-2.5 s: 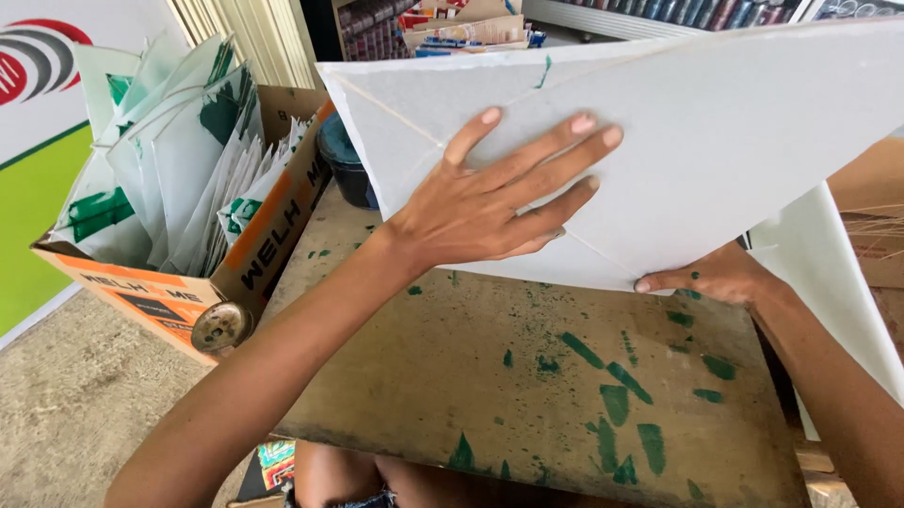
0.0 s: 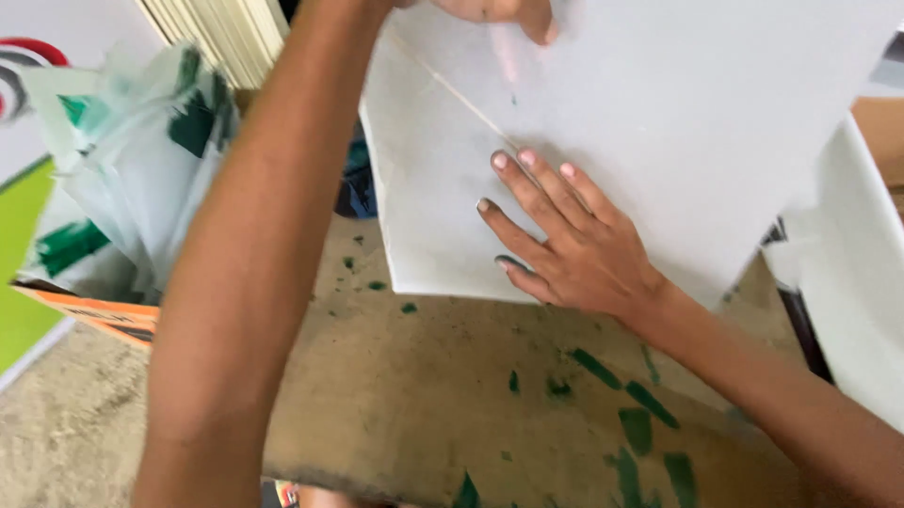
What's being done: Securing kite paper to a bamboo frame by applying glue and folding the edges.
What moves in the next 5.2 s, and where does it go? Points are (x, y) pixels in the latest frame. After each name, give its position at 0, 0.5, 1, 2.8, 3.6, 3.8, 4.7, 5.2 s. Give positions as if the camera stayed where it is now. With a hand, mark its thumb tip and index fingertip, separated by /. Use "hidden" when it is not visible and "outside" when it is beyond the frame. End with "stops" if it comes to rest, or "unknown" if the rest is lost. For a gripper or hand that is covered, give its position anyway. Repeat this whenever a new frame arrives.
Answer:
white paper kite with bamboo frame: (607, 127) (595, 134) (586, 131) (554, 223) (547, 270) (545, 276) (534, 304) (534, 301)
right hand: (496, 259)/(482, 204) (483, 253)/(474, 197) (490, 256)/(478, 201) (502, 385)/(482, 380) (506, 452)/(492, 418) (507, 453)/(493, 419) (516, 466)/(492, 409) (535, 434)/(508, 396)

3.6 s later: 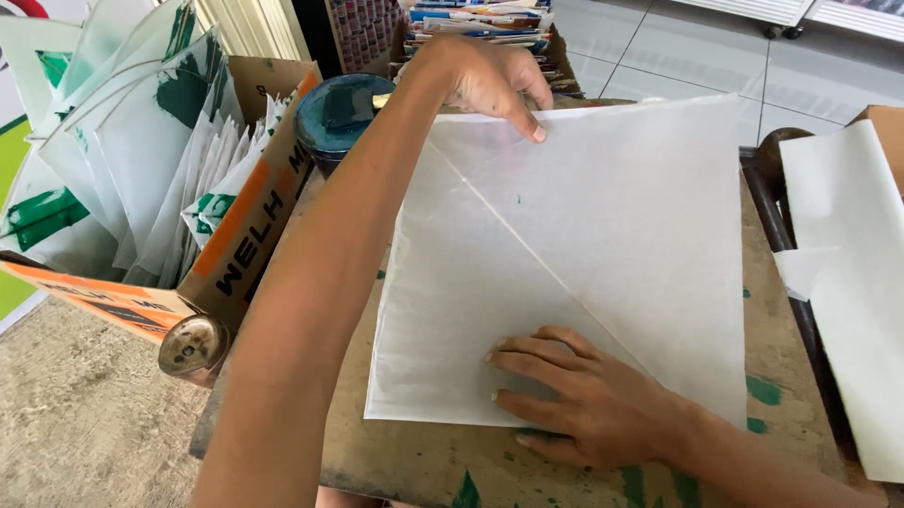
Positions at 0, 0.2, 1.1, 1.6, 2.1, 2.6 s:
white paper kite with bamboo frame: (565, 257) (562, 263) (551, 291) stops
left hand: (542, 140)/(545, 137) (542, 141)/(552, 128) (536, 238)/(553, 210) (485, 425)/(518, 330) (475, 431)/(495, 404) (485, 393)/(487, 410)
right hand: (516, 440)/(502, 406) (517, 441)/(503, 406) (527, 455)/(503, 397) (546, 423)/(518, 384) (546, 446)/(534, 419) (545, 423)/(533, 411)

